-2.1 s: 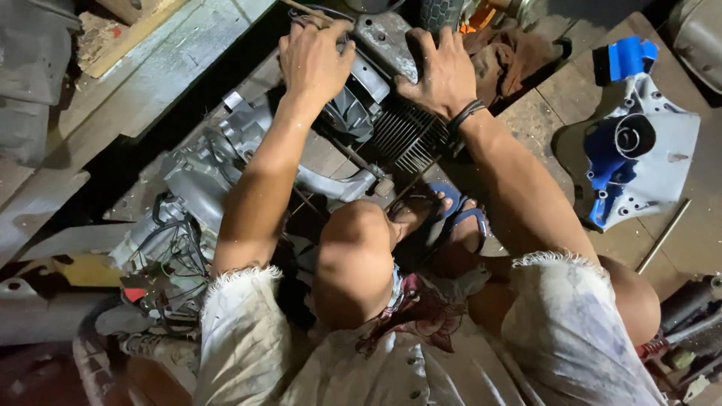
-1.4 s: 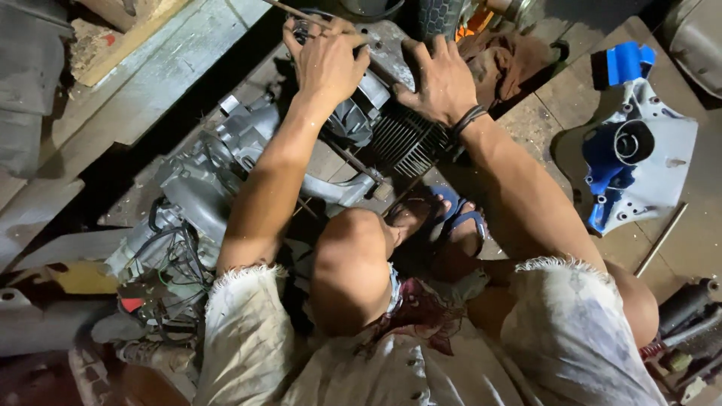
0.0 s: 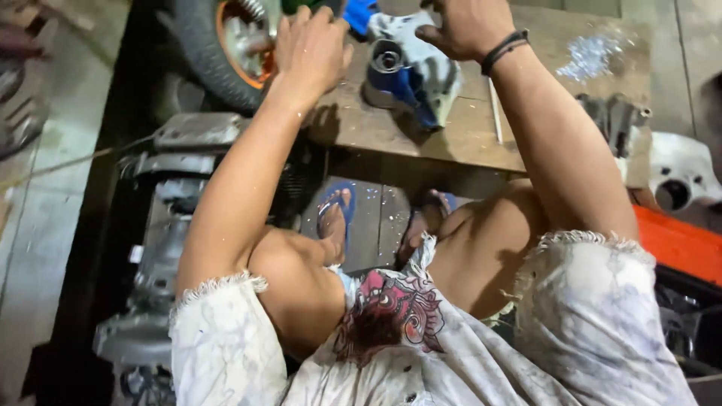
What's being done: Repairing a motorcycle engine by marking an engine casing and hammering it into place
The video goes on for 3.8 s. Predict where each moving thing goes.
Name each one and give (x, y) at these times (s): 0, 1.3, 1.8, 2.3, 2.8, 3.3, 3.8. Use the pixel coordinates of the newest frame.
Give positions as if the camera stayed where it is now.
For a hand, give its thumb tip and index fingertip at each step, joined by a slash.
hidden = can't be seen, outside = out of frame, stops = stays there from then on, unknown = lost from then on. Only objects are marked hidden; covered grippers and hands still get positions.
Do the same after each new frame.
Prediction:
blue and white metal casing: (408, 62) (441, 45) (437, 45) (438, 51) (446, 45) (450, 43) (452, 39)
thin metal file: (495, 109) (514, 98) (551, 93) (539, 84) (546, 78) (570, 67) (521, 110)
left hand: (350, 50)/(340, 32) (470, 7)/outside (418, 84)/(438, 29) (413, 85)/(437, 37) (440, 79)/(442, 37) (446, 81)/(450, 39) (454, 81)/(465, 40)
right hand: (431, 31)/(447, 7) (517, 112)/(519, 117) (547, 110)/(548, 114) (537, 109)/(537, 106) (538, 102)/(541, 99) (549, 106)/(552, 83) (532, 130)/(522, 137)

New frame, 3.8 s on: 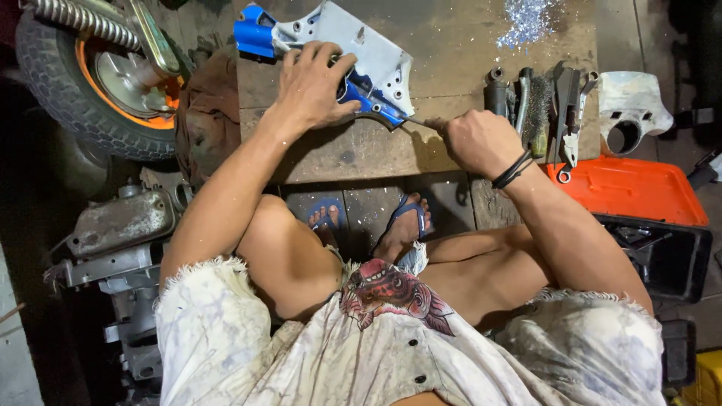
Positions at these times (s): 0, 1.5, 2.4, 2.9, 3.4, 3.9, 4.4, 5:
thin metal file: (434, 126) (407, 109) (417, 116) (417, 117) (412, 113) (413, 114) (404, 113) (411, 112)
left hand: (360, 103)/(354, 56) (354, 94)/(371, 65) stops
right hand: (460, 126)/(454, 133) (401, 107)/(421, 127) (424, 112)/(440, 130) (420, 114)/(423, 115) (423, 109)/(413, 106) (426, 114)/(419, 114) (418, 112)/(415, 113) (419, 113)/(408, 104)

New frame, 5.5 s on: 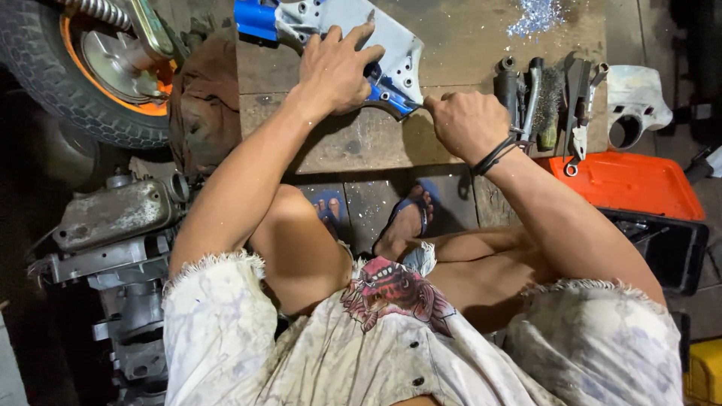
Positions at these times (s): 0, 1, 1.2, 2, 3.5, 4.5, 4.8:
right hand: (446, 102)/(423, 94) (439, 100)/(436, 107) (444, 107)/(420, 96) (433, 104)/(426, 103) (434, 99)/(430, 103) (428, 100)/(422, 100) (433, 104)/(429, 108)

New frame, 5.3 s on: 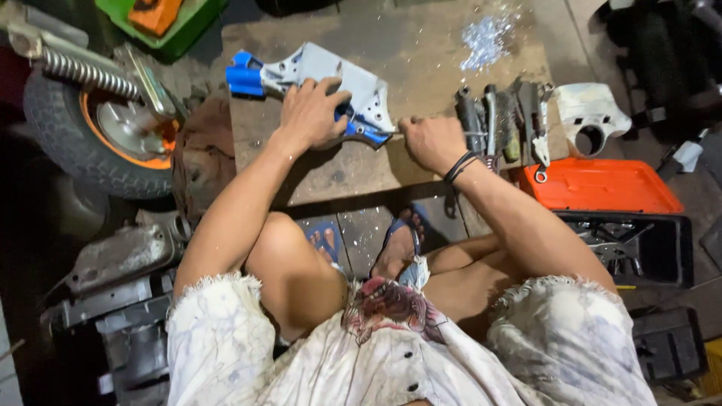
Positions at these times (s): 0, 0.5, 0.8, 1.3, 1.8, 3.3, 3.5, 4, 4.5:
thin metal file: (411, 133) (430, 105) (465, 71) (426, 123) (415, 140) (404, 136) (405, 134) (401, 135) (408, 131)
right hand: (411, 133)/(410, 133) (417, 105)/(405, 90) (428, 81)/(423, 86) (401, 120)/(397, 123) (386, 131)/(384, 133) stops

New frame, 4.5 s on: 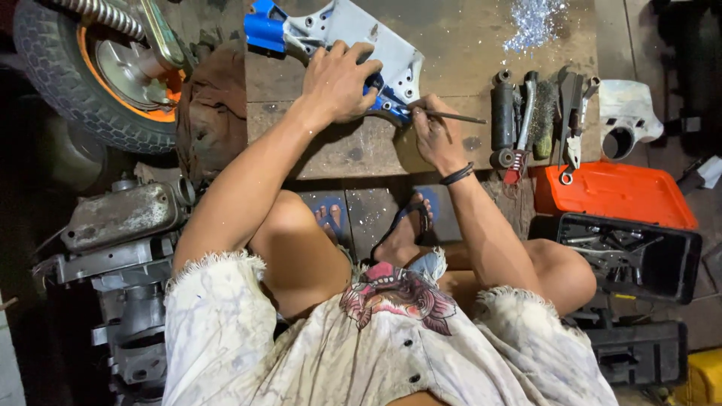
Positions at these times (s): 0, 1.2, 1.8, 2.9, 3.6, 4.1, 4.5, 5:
thin metal file: (442, 114) (440, 119) (448, 98) (443, 105) (433, 115) (451, 115) (447, 127) (436, 119)
right hand: (415, 106)/(411, 111) (418, 104)/(412, 110) (417, 99)/(415, 107) (413, 101)/(415, 110) (409, 104)/(403, 108) (415, 111)/(412, 108) (415, 122)/(413, 115) (402, 111)/(405, 110)

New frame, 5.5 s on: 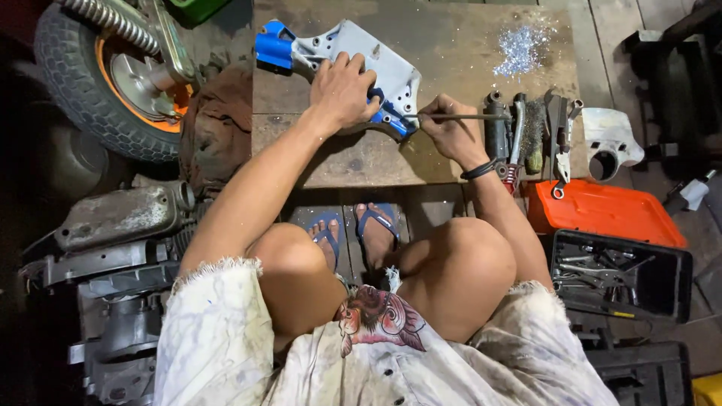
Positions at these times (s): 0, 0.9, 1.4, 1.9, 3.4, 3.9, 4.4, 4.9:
thin metal file: (453, 116) (447, 115) (447, 120) (448, 127) (440, 134) (450, 142) (443, 146) (449, 140)
right hand: (422, 117)/(424, 117) (415, 116)/(422, 119) (417, 119)/(422, 122) (413, 123)/(418, 125) (411, 127)/(421, 129) stops

